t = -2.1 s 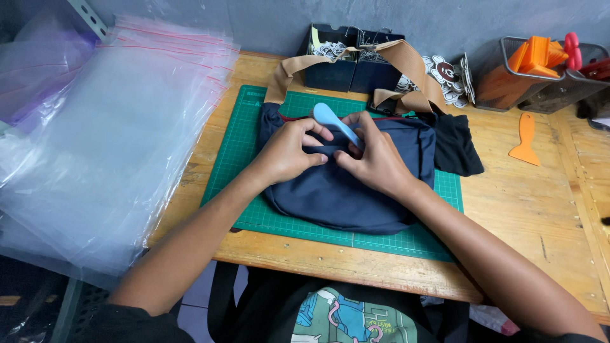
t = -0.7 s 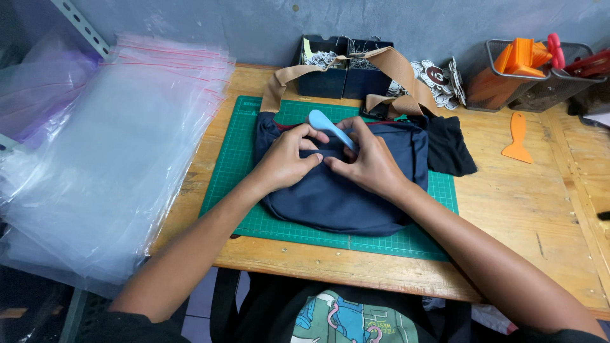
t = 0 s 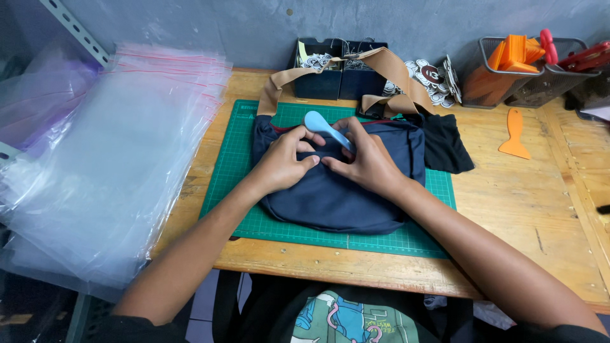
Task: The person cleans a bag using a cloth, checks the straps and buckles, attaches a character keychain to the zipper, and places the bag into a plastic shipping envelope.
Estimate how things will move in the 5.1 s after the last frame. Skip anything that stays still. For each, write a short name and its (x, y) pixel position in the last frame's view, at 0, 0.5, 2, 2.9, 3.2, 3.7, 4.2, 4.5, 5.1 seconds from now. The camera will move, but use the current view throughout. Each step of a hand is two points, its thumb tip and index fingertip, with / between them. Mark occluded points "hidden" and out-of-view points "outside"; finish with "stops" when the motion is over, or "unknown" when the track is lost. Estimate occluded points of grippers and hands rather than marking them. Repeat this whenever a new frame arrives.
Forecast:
navy bag with tan strap: (337, 182) (337, 183) (338, 179) (340, 175) (339, 173) (337, 169) (337, 171) (341, 170) (282, 143)
light blue brush: (328, 130) (322, 132) (361, 126) (431, 162) (414, 196) (506, 117) (409, 150) (483, 126) (510, 142)
left hand: (316, 161)/(323, 144) (316, 162)/(322, 145) (296, 168)/(301, 152) (298, 183)/(310, 141) (297, 182)/(309, 144) (269, 123)/(263, 132) (270, 146)/(257, 131) (279, 142)/(251, 144) (207, 73)/(206, 77)
right hand: (327, 162)/(334, 129) (328, 164)/(333, 128) (366, 133)/(368, 125) (439, 155)/(434, 163) (414, 192)/(416, 199) (518, 115)/(516, 125) (419, 149)/(416, 150) (497, 123)/(499, 128) (478, 106)/(479, 109)

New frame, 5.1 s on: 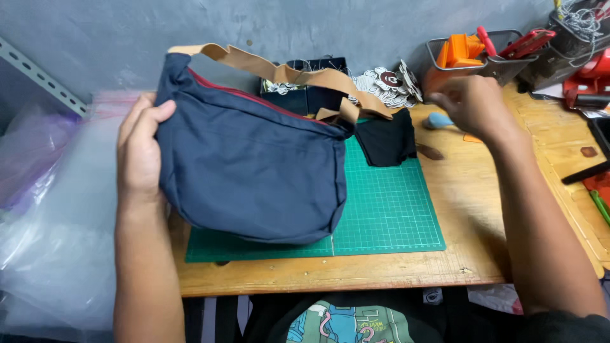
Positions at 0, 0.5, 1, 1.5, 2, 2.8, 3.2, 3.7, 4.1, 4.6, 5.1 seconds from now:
navy bag with tan strap: (252, 162) (333, 136) (319, 192) (332, 223) (333, 225) (336, 229) (343, 232) (344, 230) (343, 232) (343, 233) (336, 239)
left hand: (170, 109)/(169, 112) (372, 183)/(383, 128) (256, 142)/(242, 146) (271, 160)/(264, 161) (281, 161)/(267, 164) (279, 169)/(272, 167) (231, 122)/(222, 119) (235, 123)/(231, 113) (196, 109)/(198, 90) (222, 143)/(216, 108) (323, 161)/(323, 129)
right hand: (433, 100)/(436, 102) (447, 94)/(377, 81) (371, 163)/(373, 160) (370, 140)/(373, 131) (344, 197)/(320, 161) (336, 180)/(330, 168) (346, 183)/(346, 183) (382, 133)/(388, 101) (437, 111)/(422, 108) (383, 141)/(396, 107) (350, 141)/(341, 137)

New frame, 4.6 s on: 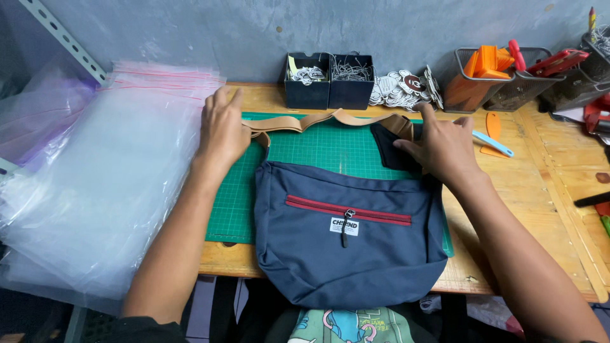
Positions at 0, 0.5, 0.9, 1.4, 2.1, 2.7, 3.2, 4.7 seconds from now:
navy bag with tan strap: (350, 232) (348, 234) (349, 234) (348, 233) (348, 232) (348, 231) (347, 232) (338, 236)
black cloth: (393, 148) (393, 148) (388, 138) (422, 127) stops
left hand: (241, 128)/(239, 92) (344, 155)/(348, 124) (337, 173)/(335, 164) (334, 166)/(341, 152) (334, 171)/(334, 146) (337, 155)/(339, 137) (328, 147)/(335, 150) (267, 104)/(271, 105)
right hand: (401, 146)/(418, 113) (372, 140)/(366, 134) (385, 134)/(385, 123) (353, 175)/(350, 143) (351, 171)/(350, 150) (355, 156)/(352, 129) (348, 165)/(346, 139) (407, 151)/(402, 157)

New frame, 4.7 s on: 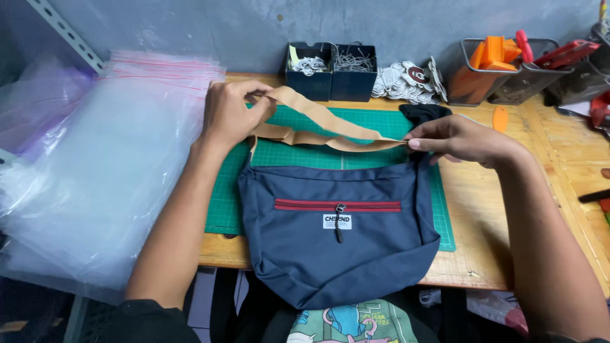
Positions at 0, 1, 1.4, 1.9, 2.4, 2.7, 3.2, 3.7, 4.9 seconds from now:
navy bag with tan strap: (339, 230) (357, 220) (350, 204) (346, 202) (343, 203) (344, 202) (344, 203) (342, 203) (333, 214)
left hand: (269, 95)/(273, 96) (227, 99)/(222, 87) (179, 67)/(178, 69) (191, 90)/(182, 99) (294, 122)/(298, 105) (323, 149)/(341, 123) (323, 142)/(326, 144) (323, 143)/(327, 133) (289, 145)/(283, 141)
right hand: (411, 145)/(405, 151) (447, 136)/(436, 141) (455, 136)/(452, 148) (449, 148)/(450, 164) (374, 159)/(376, 112) (371, 153)/(369, 149) (371, 157)/(369, 152) (344, 132)/(345, 130) (362, 148)/(370, 139)

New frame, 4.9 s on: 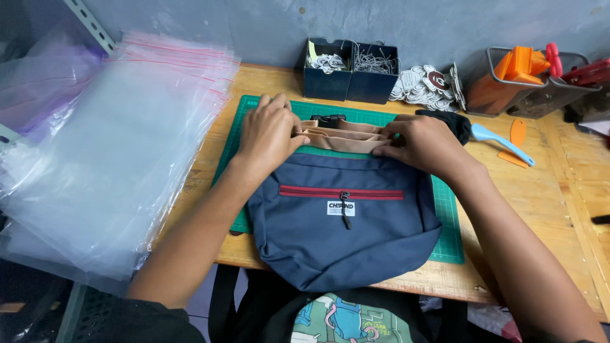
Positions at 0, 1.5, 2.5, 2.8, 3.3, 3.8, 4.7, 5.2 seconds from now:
left hand: (303, 141)/(297, 136) (305, 131)/(317, 117) (310, 137)/(317, 124) (309, 140)/(310, 130) (307, 137)/(294, 135) stops
right hand: (379, 150)/(387, 141) (381, 136)/(391, 131) (380, 140)/(381, 125) (380, 142)/(376, 119) (383, 137)/(391, 130) (379, 142)/(383, 121) (378, 143)/(375, 126) (375, 151)/(375, 134)

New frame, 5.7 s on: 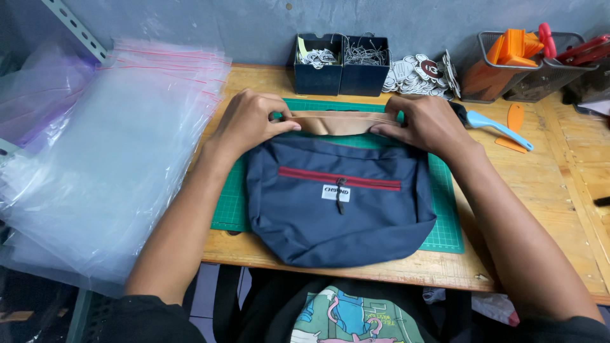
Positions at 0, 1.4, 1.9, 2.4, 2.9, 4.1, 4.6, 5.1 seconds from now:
left hand: (295, 126)/(285, 123) (288, 126)/(286, 117) (285, 116)/(285, 120) (266, 135)/(276, 121) (263, 146)/(264, 141) (317, 136)/(318, 113) (314, 134)/(307, 120) (295, 123)/(291, 127)
right hand: (379, 129)/(389, 117) (379, 126)/(379, 116) (345, 124)/(345, 103) (281, 130)/(269, 133) (289, 139)/(287, 139) (364, 138)/(343, 88) (358, 136)/(362, 125) (365, 136)/(371, 126)

